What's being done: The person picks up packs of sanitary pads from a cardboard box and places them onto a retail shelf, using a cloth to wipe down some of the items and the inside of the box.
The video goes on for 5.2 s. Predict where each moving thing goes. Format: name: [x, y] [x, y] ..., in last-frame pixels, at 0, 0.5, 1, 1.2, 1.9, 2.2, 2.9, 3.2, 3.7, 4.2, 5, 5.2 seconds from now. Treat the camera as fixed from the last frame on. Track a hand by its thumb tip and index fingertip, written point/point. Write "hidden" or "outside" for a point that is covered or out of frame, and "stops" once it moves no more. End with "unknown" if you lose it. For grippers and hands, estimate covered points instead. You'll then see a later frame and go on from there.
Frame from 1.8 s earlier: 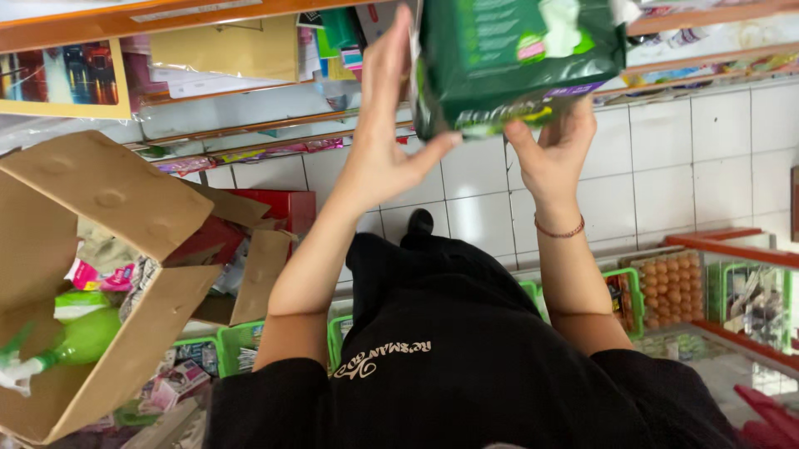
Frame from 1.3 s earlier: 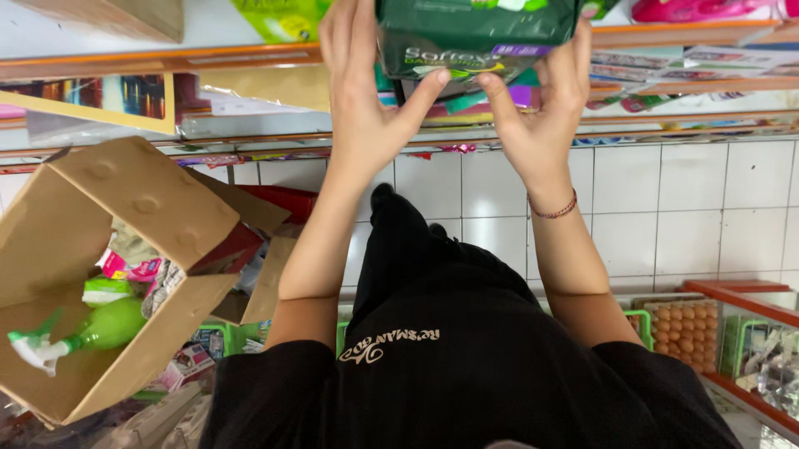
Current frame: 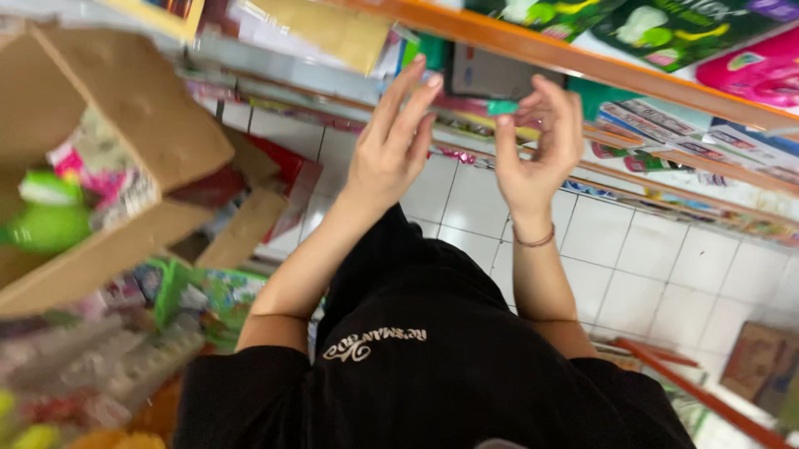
pink Active Day pad pack with yellow label: hidden hidden [134, 176] [137, 172] [63, 150] outside [90, 57] [218, 69] [464, 147] [563, 203] [775, 272] outside
left hand: [431, 113]/[437, 77] [203, 170]/[175, 138] [104, 146]/[102, 140] [119, 153]/[103, 136] [85, 182]/[22, 117] [3, 166]/outside [23, 88]/outside [153, 98]/outside [461, 185]/[440, 54] [576, 237]/[584, 126] outside outside
right hand: [504, 117]/[536, 80] [275, 172]/[262, 146] [51, 125]/[15, 105] [32, 126]/[4, 109] [50, 136]/[18, 110] [36, 177]/outside [91, 70]/[130, 25] [221, 92]/[265, 36] [411, 197]/[480, 115] [520, 239]/[626, 189] outside outside

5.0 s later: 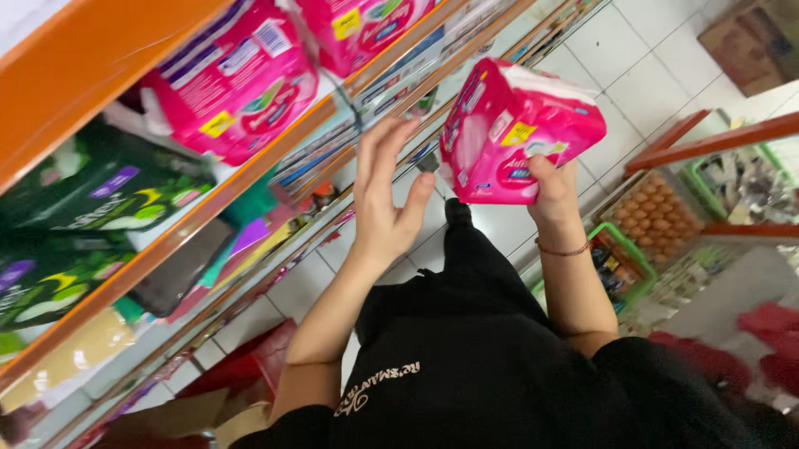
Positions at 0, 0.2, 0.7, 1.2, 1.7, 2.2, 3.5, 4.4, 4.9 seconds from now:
pink Active Day pad pack with yellow label: [518, 131] [580, 42] outside outside outside outside hidden hidden hidden
left hand: [435, 174]/[415, 124] [488, 41]/outside outside outside outside outside outside outside outside/[106, 445]
right hand: [536, 161]/[537, 115] [609, 51]/[609, 21] outside outside outside outside outside outside outside

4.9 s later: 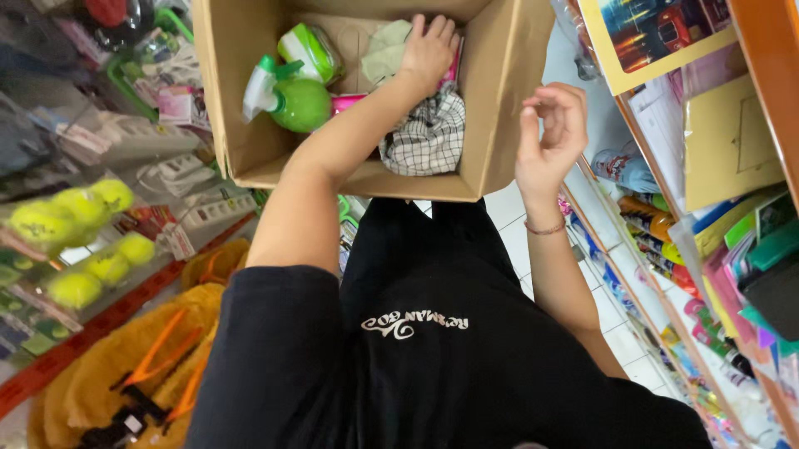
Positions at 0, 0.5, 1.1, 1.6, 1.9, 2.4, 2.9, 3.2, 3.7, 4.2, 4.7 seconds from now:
pink Active Day pad pack with blue label: [449, 60] [479, 75] [540, 107] [534, 118] [536, 141] [571, 107] [524, 191] [499, 207] [580, 181] [518, 229] [604, 146]
pale green cloth: [387, 52] [387, 52] [387, 52] [426, 51] [512, 81] [507, 138] [425, 49] [456, 68] [455, 161] [462, 94] [504, 198]
right hand: [527, 107]/[538, 94] [457, 119]/[525, 51] [575, 119]/[557, 68] [580, 125]/[554, 78] [545, 139]/[530, 76] [543, 121]/[534, 79] [539, 150]/[518, 111] [536, 158]/[529, 117] [615, 170]/[594, 124] [538, 167]/[557, 112] [617, 161]/[595, 125]

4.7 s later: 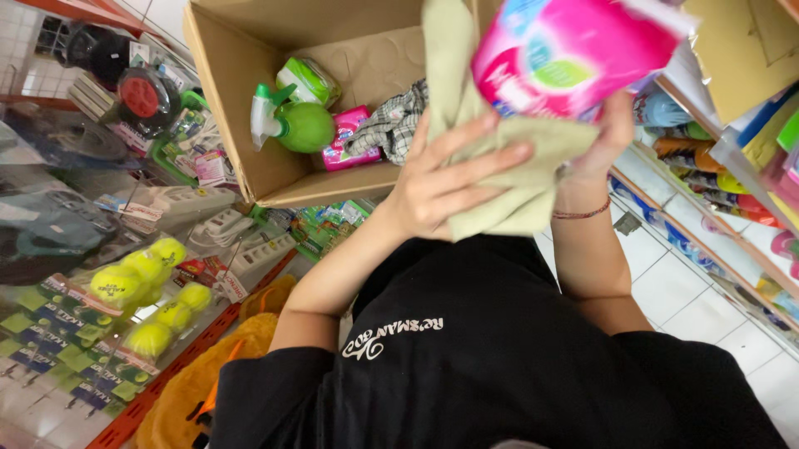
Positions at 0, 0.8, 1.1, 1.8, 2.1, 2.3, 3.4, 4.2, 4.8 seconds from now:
pink Active Day pad pack with blue label: [574, 56] [625, 30] [627, 23] [589, 45] [564, 48] [544, 58] [491, 50] [470, 58] [480, 118]
pale green cloth: [499, 150] [484, 70] [425, 66] [381, 67] stops
checkered cloth: [397, 122] [397, 122] [397, 122] [407, 94] outside outside [371, 19] [346, 57] [359, 52]
left hand: [492, 210]/[495, 176] [462, 126]/[481, 96] [421, 82]/[420, 101] [428, 124]/[446, 88] [398, 70]/[414, 7] [499, 103]/outside [429, 53]/[415, 4] [415, 95]/[427, 65] [390, 110]/[415, 82]
right hand: [612, 86]/[581, 59] [658, 31]/outside [670, 22]/outside [670, 34]/[623, 4] [642, 34]/outside [571, 57]/[533, 13] [517, 53]/[511, 17] [506, 42]/outside [487, 110]/[469, 56]

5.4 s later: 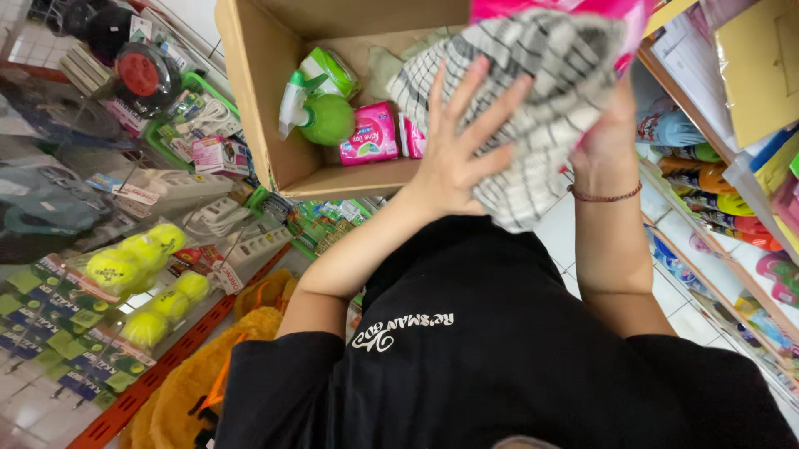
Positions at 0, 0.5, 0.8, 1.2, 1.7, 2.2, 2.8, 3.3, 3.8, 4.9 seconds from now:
pink Active Day pad pack with blue label: [568, 56] [512, 142] [561, 113] [651, 121] outside outside outside outside outside outside
checkered cloth: [531, 106] [444, 58] [452, 122] stops
left hand: [531, 191]/[524, 121] [451, 24]/[439, 18] [482, 121]/[465, 83] [589, 197]/[594, 65] [786, 329]/outside outside outside outside outside outside
right hand: [584, 63]/[571, 27] [542, 152]/[536, 90] [606, 131]/[582, 95] [671, 172]/[652, 122] outside outside outside outside outside outside

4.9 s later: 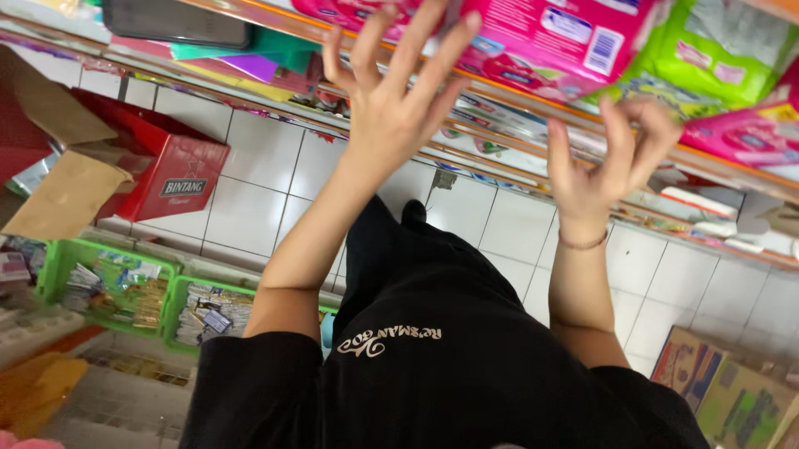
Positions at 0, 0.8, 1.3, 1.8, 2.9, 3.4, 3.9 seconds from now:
left hand: [456, 75]/[463, 24] [36, 231]/outside outside outside outside outside outside
right hand: [546, 117]/[598, 92] [86, 157]/[56, 140] outside outside outside outside unknown

